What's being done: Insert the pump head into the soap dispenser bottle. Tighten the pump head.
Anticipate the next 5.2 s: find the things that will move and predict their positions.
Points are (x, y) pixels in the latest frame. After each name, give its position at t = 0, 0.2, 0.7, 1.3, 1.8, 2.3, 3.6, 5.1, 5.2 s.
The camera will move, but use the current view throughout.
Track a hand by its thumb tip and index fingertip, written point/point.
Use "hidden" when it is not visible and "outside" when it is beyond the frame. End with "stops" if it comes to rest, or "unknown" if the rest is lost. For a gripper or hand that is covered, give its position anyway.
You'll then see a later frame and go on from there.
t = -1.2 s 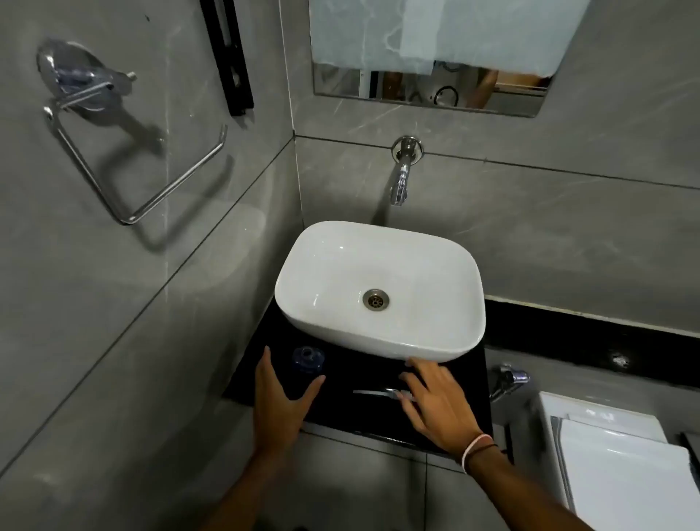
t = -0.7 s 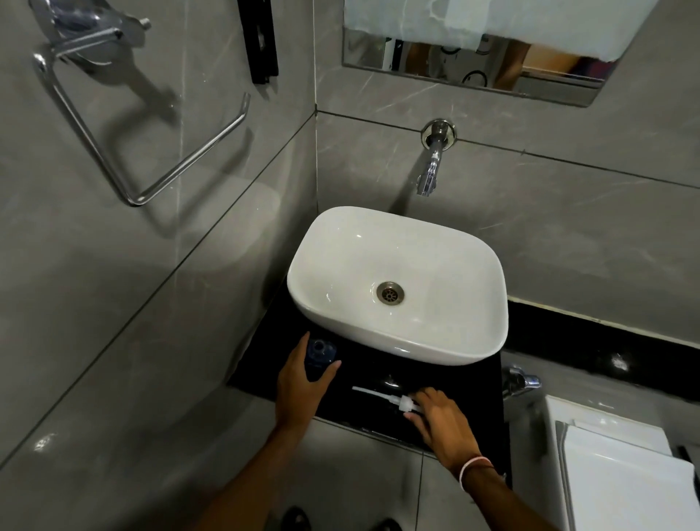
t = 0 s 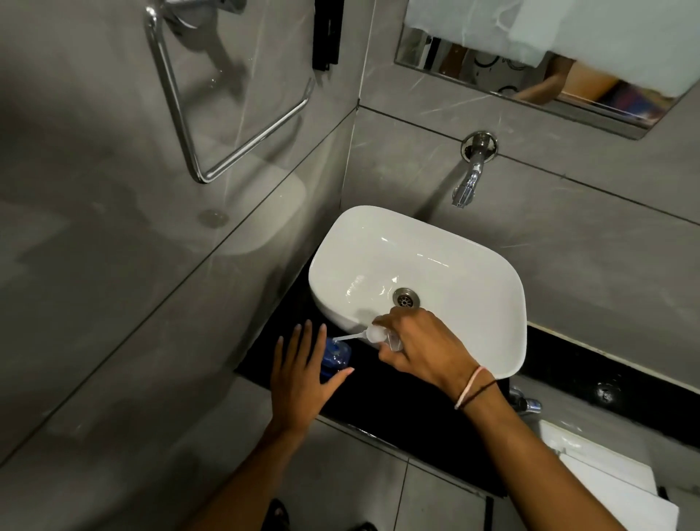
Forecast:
white soap pump head with tube: (376, 335) (375, 331) (334, 343) (335, 338) (337, 340) (336, 343) (340, 338) stops
right hand: (389, 344)/(387, 345) (392, 338)/(392, 343) (346, 347)/(338, 333) (324, 357)/(331, 324) (324, 364)/(337, 326) (325, 358)/(337, 342) (339, 350)/(334, 327) (340, 358)/(351, 329) (348, 360)/(353, 337)

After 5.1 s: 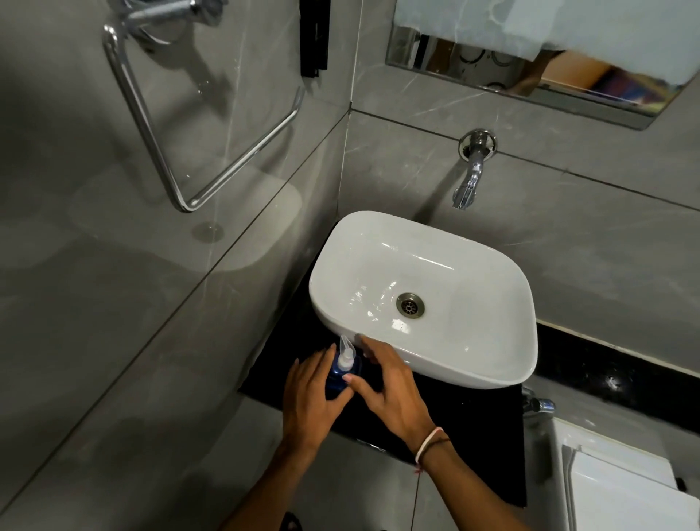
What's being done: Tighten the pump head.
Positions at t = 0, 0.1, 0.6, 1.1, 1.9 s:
white soap pump head with tube: (347, 354) (346, 353) (323, 345) (306, 330) (305, 343)
blue soap dispenser bottle: (343, 373) (342, 371) (321, 365) (298, 357) (302, 359)
left hand: (352, 387)/(331, 349) (356, 385)/(326, 346) (334, 377)/(306, 342) (325, 364)/(301, 340) (326, 366)/(297, 338)
right hand: (346, 374)/(355, 342) (354, 375)/(358, 350) (339, 371)/(339, 350) (296, 335)/(321, 340) (310, 339)/(297, 331)

